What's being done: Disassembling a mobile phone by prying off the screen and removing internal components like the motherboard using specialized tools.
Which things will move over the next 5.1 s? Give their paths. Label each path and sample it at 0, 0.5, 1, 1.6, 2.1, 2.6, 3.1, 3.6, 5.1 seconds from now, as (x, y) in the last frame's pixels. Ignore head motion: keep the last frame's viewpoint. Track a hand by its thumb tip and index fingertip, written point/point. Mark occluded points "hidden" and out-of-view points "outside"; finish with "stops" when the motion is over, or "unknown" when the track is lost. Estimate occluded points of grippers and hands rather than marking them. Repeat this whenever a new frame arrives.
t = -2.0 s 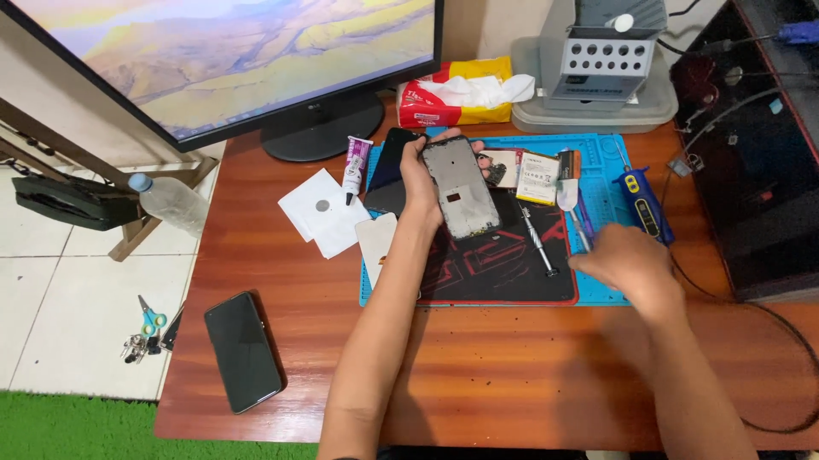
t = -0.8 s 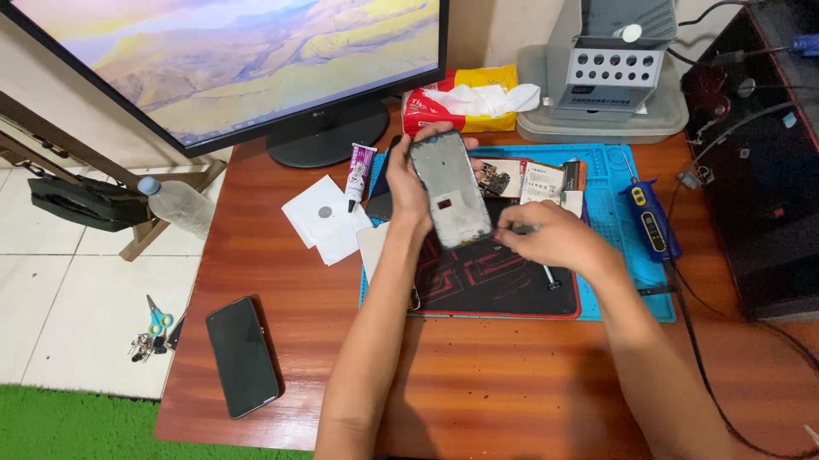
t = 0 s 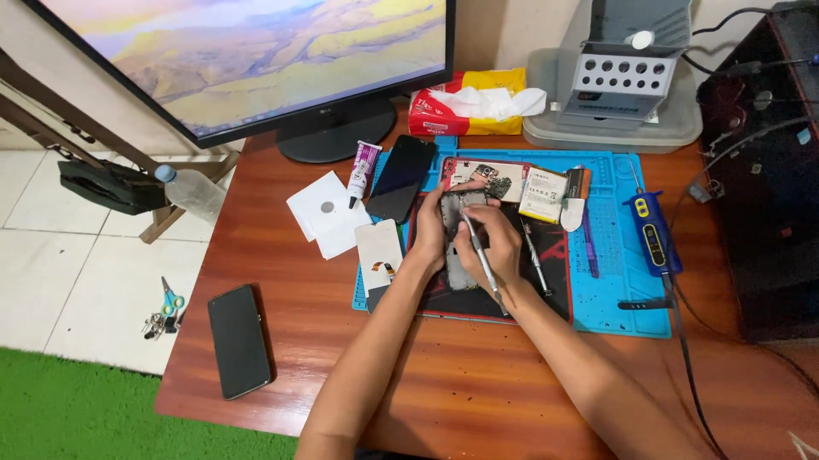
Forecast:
silver craft knife: (482, 259) (485, 253) (491, 250) (497, 249) (500, 251) (501, 251) (500, 250) (502, 253) (493, 256)
left hand: (449, 165)/(474, 178) (446, 161)/(470, 179) (442, 174)/(464, 188) (436, 174)/(460, 187) (434, 183)/(455, 190) (432, 180)/(455, 191) (435, 179)/(455, 190) (428, 184)/(450, 193) (440, 178)/(462, 185)
right hand: (462, 221)/(466, 209) (465, 217)/(464, 214) (468, 212)/(466, 210) (472, 210)/(468, 212) (472, 210)/(468, 212) (475, 208)/(470, 213) (475, 210)/(468, 212) (475, 211)/(470, 215) (466, 216)/(463, 214)

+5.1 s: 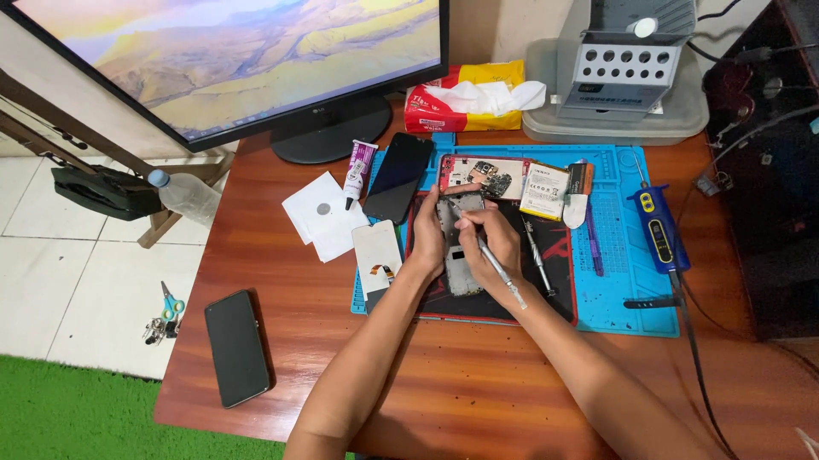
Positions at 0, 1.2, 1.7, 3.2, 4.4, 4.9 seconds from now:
gray phone midframe: (462, 243) (460, 244) (462, 244) (467, 257) stops
silver craft knife: (493, 259) (492, 263) (489, 265) (510, 236) stops
left hand: (437, 179)/(460, 185) (422, 191)/(439, 196) (438, 172)/(467, 183) (459, 195)/(482, 182) (458, 198)/(478, 188) (458, 195)/(479, 189)
right hand: (464, 218)/(461, 216) (462, 221)/(462, 221) (460, 222)/(460, 220) (470, 203)/(479, 204) stops

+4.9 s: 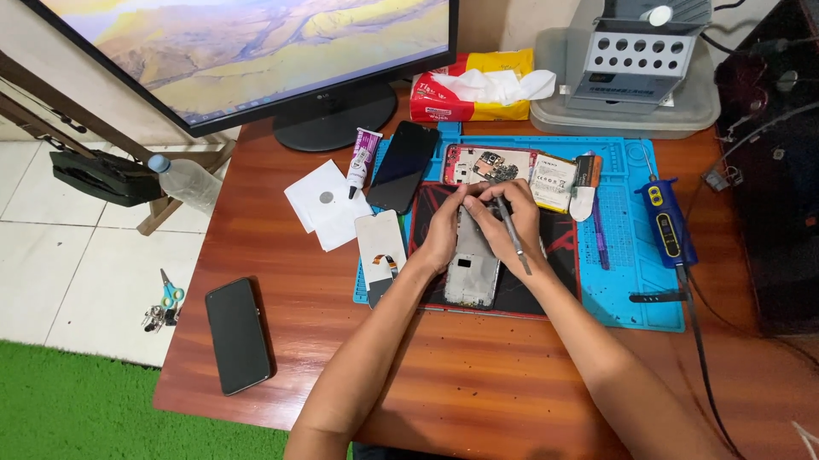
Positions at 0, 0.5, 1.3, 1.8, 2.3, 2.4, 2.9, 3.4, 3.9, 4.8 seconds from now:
gray phone midframe: (475, 252) (473, 253) (477, 252) (479, 252) (477, 254) (478, 252) (479, 252) (473, 246) (464, 245) (469, 234)
silver craft knife: (512, 230) (505, 232) (502, 237) (503, 238) (502, 239) (504, 237) (511, 239) (506, 241) (502, 238) (493, 248)
left hand: (464, 186)/(485, 180) (461, 181)/(486, 180) (454, 185)/(465, 180) unknown
right hand: (469, 199)/(486, 200) (476, 195)/(481, 199) (489, 197)/(487, 200) (488, 198)/(486, 200) (489, 195)/(487, 200) (490, 197)/(488, 200) (498, 196)/(496, 200) (501, 199)/(500, 200) (501, 198)/(502, 196) (476, 216)/(479, 206)

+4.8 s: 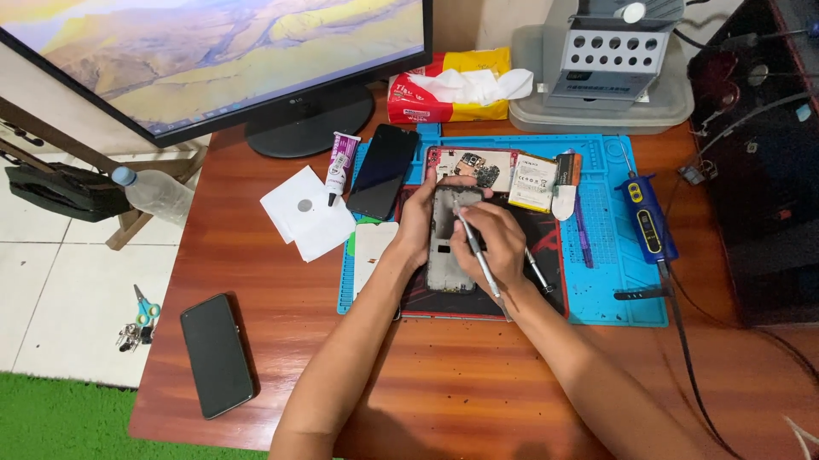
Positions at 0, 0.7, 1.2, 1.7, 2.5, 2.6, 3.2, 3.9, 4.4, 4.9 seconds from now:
gray phone midframe: (453, 239) (451, 244) (449, 243) (447, 243) (448, 243) (448, 243) (446, 242) (447, 243) (449, 249) (452, 257)
silver craft knife: (477, 253) (472, 261) (475, 259) (478, 257) (472, 259) (470, 260) (469, 262) (469, 264) (480, 255) (486, 233)
left hand: (434, 166)/(478, 177) (437, 178)/(480, 179) (436, 178)/(477, 178) (447, 176)/(484, 183) (438, 180)/(478, 179) (446, 186)/(485, 184) (424, 174)/(472, 180) (433, 174)/(476, 180) (441, 180)/(473, 190) (446, 174)/(469, 196)
right hand: (459, 221)/(461, 212) (450, 224)/(449, 218) (449, 223)/(446, 217) (446, 221)/(444, 214) (443, 223)/(441, 218) (440, 223)/(441, 217) (437, 228)/(439, 216) (439, 226)/(438, 221) (458, 213)/(456, 206) (457, 201)/(460, 198)

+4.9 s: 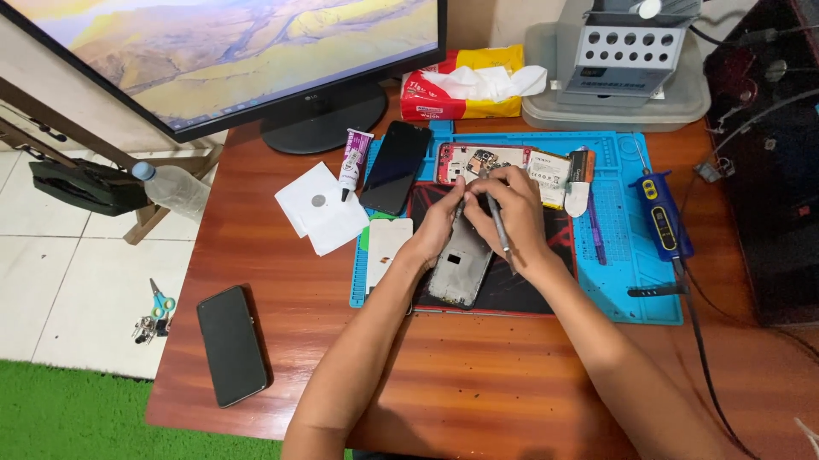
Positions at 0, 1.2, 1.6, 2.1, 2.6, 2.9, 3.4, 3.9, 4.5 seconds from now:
gray phone midframe: (465, 252) (463, 252) (464, 252) (465, 230) (461, 221) (460, 221) (457, 222) stops
silver craft knife: (499, 227) (505, 227) (510, 219) (545, 195) (469, 207) (470, 206) (469, 209) (465, 210) (457, 211)
left hand: (459, 169)/(482, 191) (450, 168)/(475, 192) (450, 172)/(479, 182) (440, 165)/(479, 162) (415, 160)/(458, 152) (414, 161)/(459, 156) (415, 162)/(460, 159) stops
right hand: (470, 195)/(473, 192) (473, 201)/(470, 193) (484, 184)/(475, 180) (524, 150)/(505, 174) (472, 220)/(464, 199) (475, 215)/(463, 200) (468, 214)/(454, 201) (465, 218)/(454, 209) (463, 219)/(453, 210)

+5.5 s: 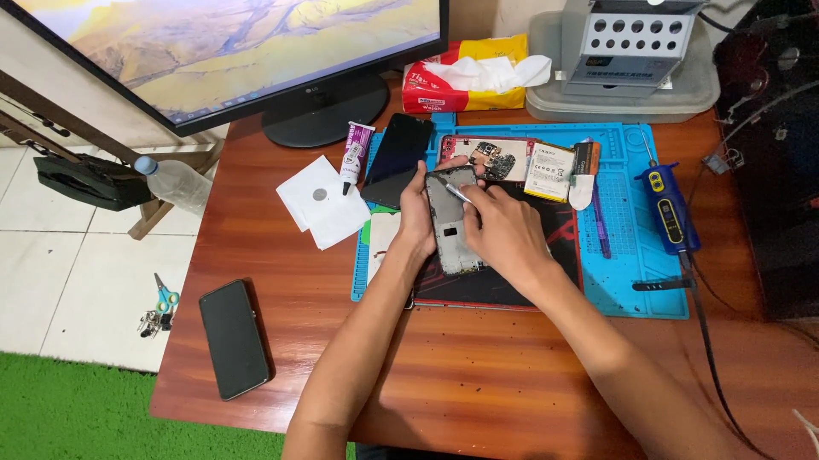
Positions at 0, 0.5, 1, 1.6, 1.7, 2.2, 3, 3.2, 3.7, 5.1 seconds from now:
gray phone midframe: (457, 220) (459, 224) (458, 225) (459, 226) (458, 226) (458, 229) (472, 249) (472, 253) (480, 253) (468, 248)
silver craft knife: (470, 203) (474, 196) (479, 196) (486, 196) (485, 196) (489, 196) (492, 189) (484, 189) (483, 205) (492, 204)
left hand: (422, 159)/(466, 156) (431, 161)/(475, 162) (430, 163)/(472, 164) (435, 157)/(469, 164) (435, 155)/(468, 164) (433, 161)/(471, 171) (464, 176)/(492, 190) (467, 178)/(493, 192) (478, 167)/(501, 173) (459, 159)/(491, 180)
right hand: (469, 207)/(462, 198) (480, 201)/(468, 201) (476, 194)/(466, 188) (479, 195)/(470, 188) (479, 196)/(470, 188) (483, 198)/(471, 188) (478, 191)/(479, 182) (478, 193)/(476, 186) (481, 188)/(478, 190) (473, 188)/(476, 185)

